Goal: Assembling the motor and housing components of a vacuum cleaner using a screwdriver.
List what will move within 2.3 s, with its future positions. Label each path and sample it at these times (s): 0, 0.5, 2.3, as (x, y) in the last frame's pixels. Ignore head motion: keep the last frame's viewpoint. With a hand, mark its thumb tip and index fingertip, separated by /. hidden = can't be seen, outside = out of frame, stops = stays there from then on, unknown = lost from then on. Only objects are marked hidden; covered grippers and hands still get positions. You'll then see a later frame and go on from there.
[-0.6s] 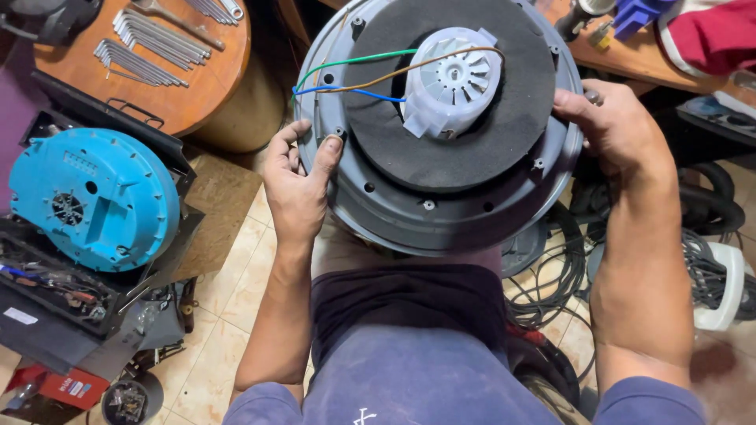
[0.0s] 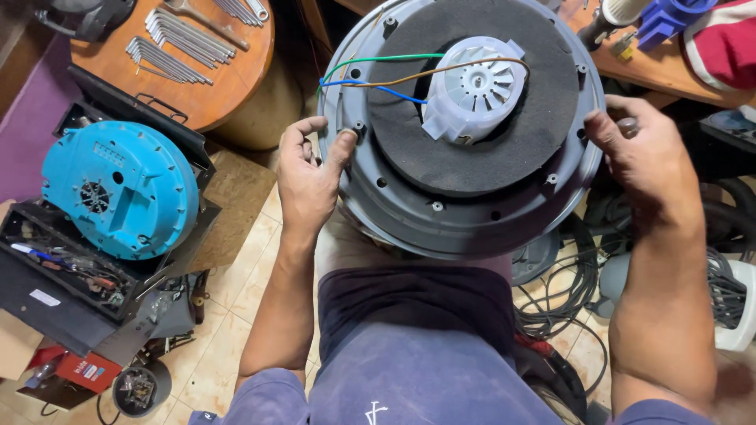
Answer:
round grey vacuum motor housing: (463, 116) (448, 123) (448, 123)
metal screwdriver: (626, 124) (595, 208) hidden
left hand: (347, 139)/(326, 121) (346, 164)/(367, 139) (324, 158)/(337, 172)
right hand: (595, 117)/(596, 117) (495, 207)/(485, 170) unknown

